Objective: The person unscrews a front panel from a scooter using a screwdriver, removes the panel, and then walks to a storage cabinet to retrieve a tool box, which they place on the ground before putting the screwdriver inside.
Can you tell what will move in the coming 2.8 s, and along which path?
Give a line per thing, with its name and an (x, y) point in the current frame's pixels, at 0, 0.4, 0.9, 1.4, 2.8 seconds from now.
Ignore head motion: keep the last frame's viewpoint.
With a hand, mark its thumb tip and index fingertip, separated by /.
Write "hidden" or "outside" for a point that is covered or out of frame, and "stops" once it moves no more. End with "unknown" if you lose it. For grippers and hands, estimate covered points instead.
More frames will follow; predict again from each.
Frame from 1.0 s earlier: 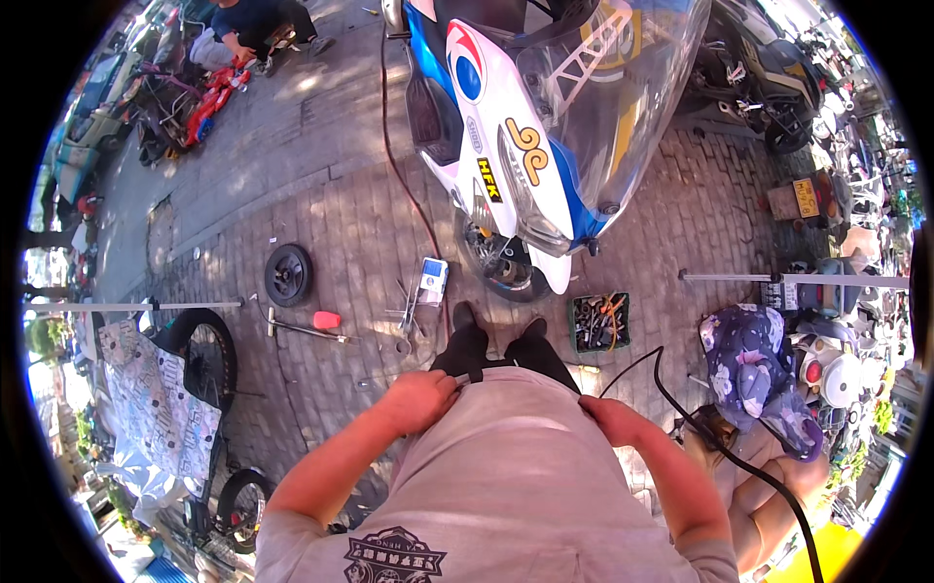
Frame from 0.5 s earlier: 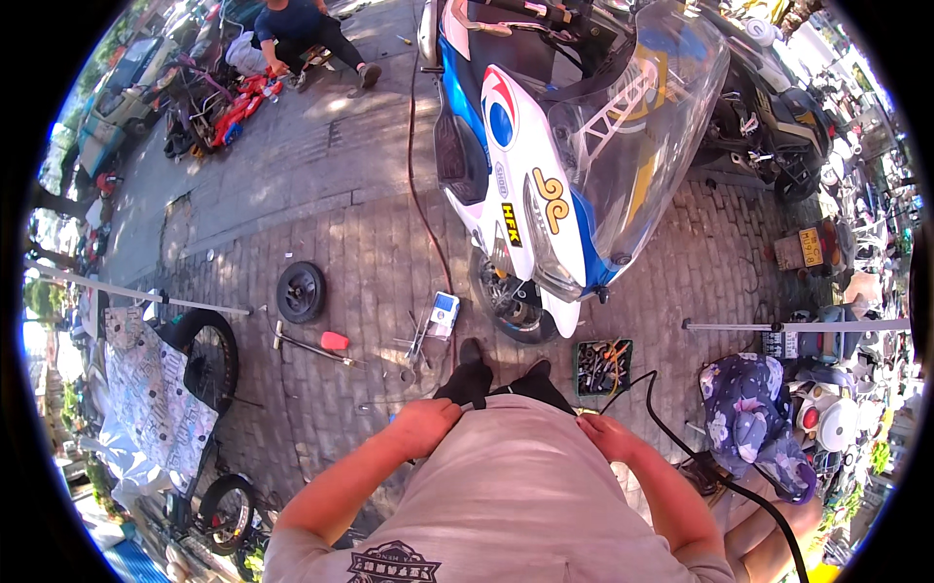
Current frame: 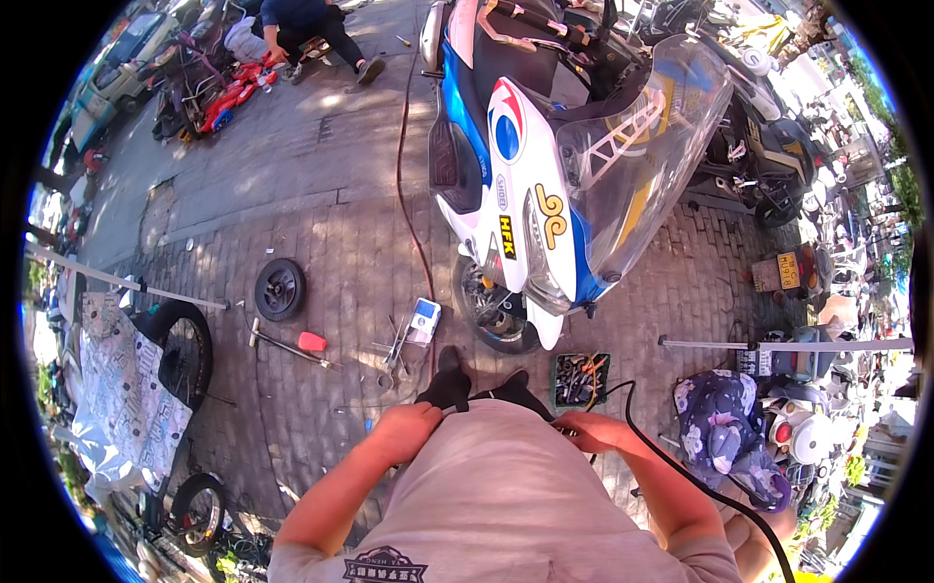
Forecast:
left hand: (433, 427)/(433, 422) (434, 424)/(436, 417) (433, 426)/(437, 419) (415, 433)/(411, 431) (478, 533)/(484, 531)
right hand: (556, 438)/(547, 430) (550, 439)/(546, 438) (550, 444)/(544, 461) (534, 415)/(540, 416) (541, 400)/(544, 386)

